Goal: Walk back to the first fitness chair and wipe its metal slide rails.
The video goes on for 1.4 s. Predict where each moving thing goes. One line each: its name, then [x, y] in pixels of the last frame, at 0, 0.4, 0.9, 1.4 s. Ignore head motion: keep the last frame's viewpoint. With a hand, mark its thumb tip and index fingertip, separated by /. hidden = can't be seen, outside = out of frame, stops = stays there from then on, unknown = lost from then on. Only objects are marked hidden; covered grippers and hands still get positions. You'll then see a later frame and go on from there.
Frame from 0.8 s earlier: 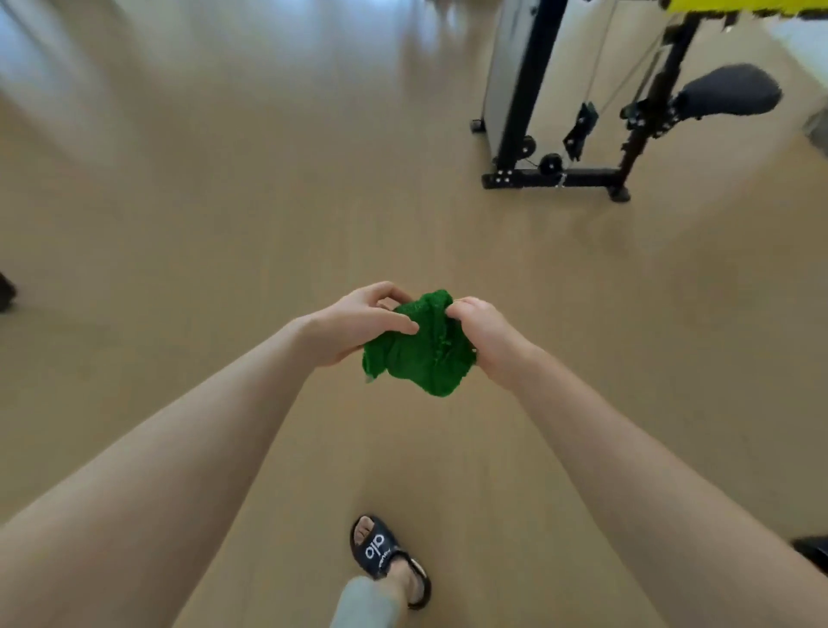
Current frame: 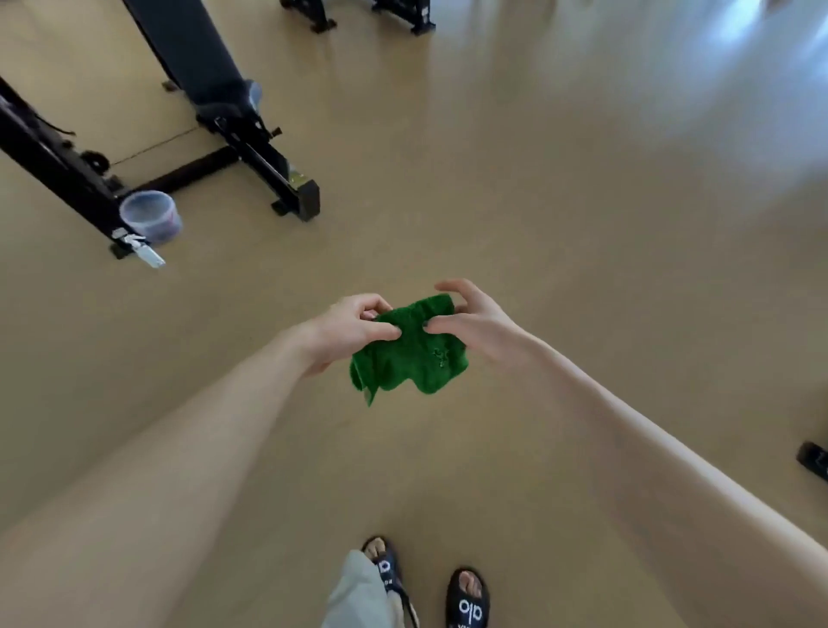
green cleaning cloth: [410, 348] [315, 207] [275, 107] [269, 118]
left hand: [398, 332]/[396, 330] [315, 181]/[314, 186] [260, 94]/[265, 97] [255, 117]/[254, 111]
right hand: [424, 326]/[431, 290] [325, 174]/[338, 189] [281, 89]/[280, 87] [266, 112]/[270, 114]

